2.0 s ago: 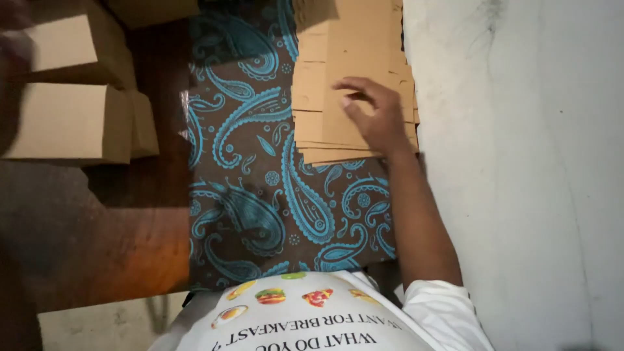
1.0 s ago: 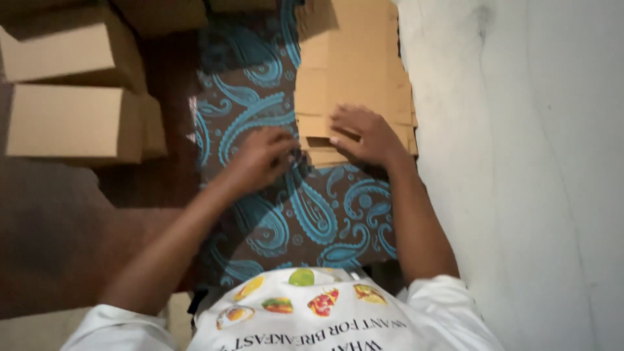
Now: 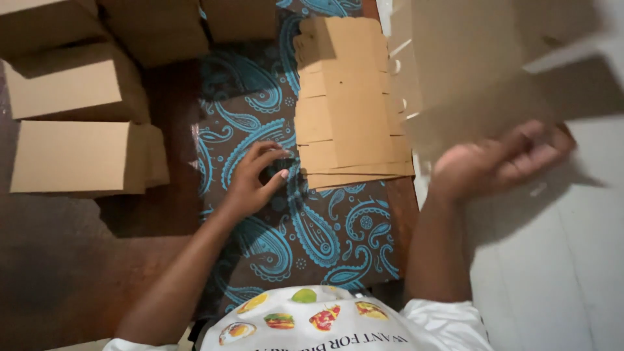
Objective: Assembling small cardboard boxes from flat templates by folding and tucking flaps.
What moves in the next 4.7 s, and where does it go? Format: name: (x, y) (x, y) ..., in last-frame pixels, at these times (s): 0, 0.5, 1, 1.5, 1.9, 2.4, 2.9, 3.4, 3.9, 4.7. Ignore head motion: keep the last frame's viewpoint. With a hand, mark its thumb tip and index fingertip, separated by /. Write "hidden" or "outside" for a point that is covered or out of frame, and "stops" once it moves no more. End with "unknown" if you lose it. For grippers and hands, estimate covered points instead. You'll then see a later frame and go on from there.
flat brown cardboard box template: (478, 68) (288, 124) (277, 152) (278, 167) (273, 164) (273, 164) (274, 169) (272, 169) (267, 152) (275, 168)
left hand: (286, 171)/(288, 152) (262, 174)/(258, 159) (247, 207)/(233, 175) (251, 196)/(228, 173) (280, 159)/(278, 82) (276, 152)/(266, 84) (279, 146)/(263, 104) (271, 147)/(258, 112) (304, 184)/(291, 141) (271, 163)/(261, 130)
right hand: (529, 131)/(536, 131) (352, 206)/(382, 188) (371, 173)/(391, 153) (341, 147)/(346, 132) (286, 140)/(278, 72) (288, 137)/(278, 91) (267, 140)/(269, 100) (278, 127)/(274, 85) (291, 76)/(286, 84) (288, 167)/(275, 140)

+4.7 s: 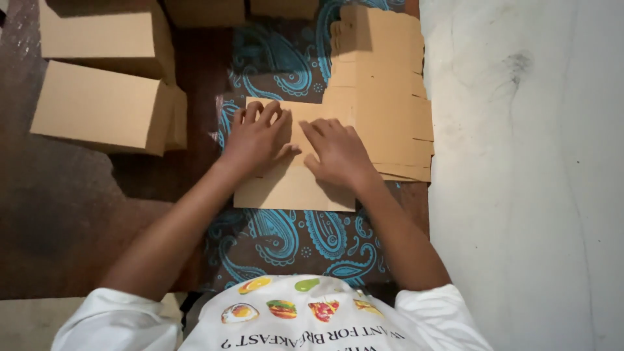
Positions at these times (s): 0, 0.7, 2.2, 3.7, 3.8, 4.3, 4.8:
flat brown cardboard box template: (295, 154) (297, 152) (298, 111) (303, 125) stops
left hand: (292, 149)/(287, 114) (285, 134)/(265, 100) (269, 183)/(275, 164) (294, 167)/(292, 132) (290, 168)/(288, 129) (287, 171)/(311, 97) (287, 164)/(310, 101)
right hand: (309, 156)/(300, 127) (323, 129)/(323, 105) (347, 188)/(324, 163) (321, 166)/(331, 134) (330, 168)/(341, 130) (333, 169)/(356, 111) (331, 170)/(357, 111)

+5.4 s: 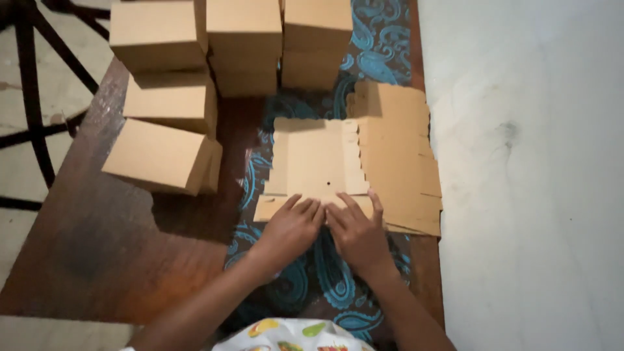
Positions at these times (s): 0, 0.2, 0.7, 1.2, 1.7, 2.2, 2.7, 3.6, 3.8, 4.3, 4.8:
flat brown cardboard box template: (317, 175) (314, 173) (323, 177) (321, 185) (322, 187) (320, 196) (318, 192) (320, 198) stops
left hand: (317, 227)/(324, 209) (299, 223)/(309, 206) (290, 232)/(299, 202) (286, 245)/(284, 247) (317, 239)/(320, 220) (347, 196)/(357, 171) (340, 177)/(342, 158) (350, 157)/(354, 135) (349, 156)/(353, 136) (349, 148)/(354, 136) (349, 148)/(355, 137)
right hand: (331, 225)/(325, 214) (337, 224)/(330, 215) (348, 238)/(346, 203) (345, 260)/(342, 252) (366, 206)/(363, 188) (357, 127)/(355, 112) (354, 131)/(350, 123) (358, 142)/(363, 127) (357, 142)/(363, 123) (357, 139)/(359, 126) (353, 138)/(359, 128)

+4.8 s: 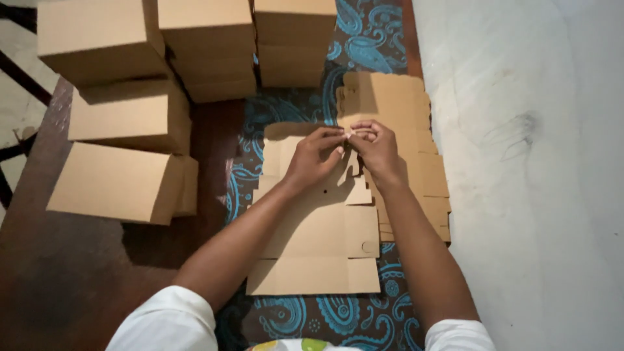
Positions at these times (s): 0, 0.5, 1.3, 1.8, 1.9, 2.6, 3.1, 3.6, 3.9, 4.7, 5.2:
left hand: (342, 150)/(348, 138) (343, 150)/(347, 139) (341, 148)/(346, 138) (340, 149)/(343, 137) (342, 150)/(344, 138) (344, 154)/(346, 145) (344, 156)/(346, 147) (336, 147)/(342, 140) (287, 140)/(285, 117) (290, 132)/(287, 126) (286, 132)/(289, 127)

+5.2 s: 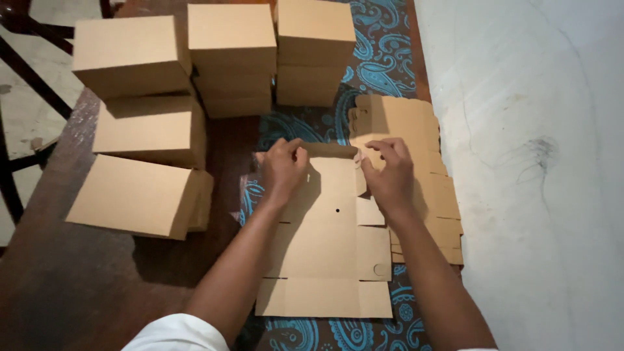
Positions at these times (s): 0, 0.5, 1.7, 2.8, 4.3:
left hand: (300, 151)/(304, 145) (291, 150)/(303, 146) (289, 158)/(293, 145) (291, 149)/(291, 137) (294, 152)/(296, 147)
right hand: (364, 158)/(365, 147) (304, 188)/(299, 157) (304, 190)/(295, 156) (302, 185)/(299, 155) (301, 194)/(298, 156)

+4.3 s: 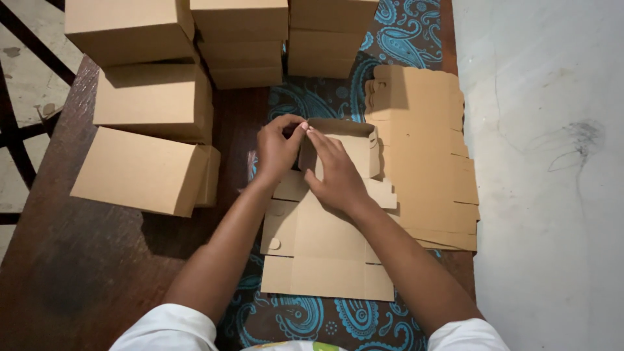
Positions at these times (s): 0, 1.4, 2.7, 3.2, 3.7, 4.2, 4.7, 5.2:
flat brown cardboard box template: (330, 210) (319, 201) (332, 173) (331, 173) (329, 175) (332, 171) (332, 164) (329, 161)
left hand: (304, 126)/(306, 121) (289, 124)/(288, 119) (285, 139)/(275, 130) (301, 148)/(305, 142) (298, 158)/(306, 158) (299, 159)/(307, 152) (349, 176)/(349, 163) (351, 216)/(353, 179)
right hand: (310, 171)/(308, 130) (370, 146)/(376, 133) (394, 144)/(394, 138) (383, 146)/(385, 137) (362, 161)/(372, 157) (361, 153)/(371, 143) (362, 143)/(365, 125) (371, 144)/(364, 128)

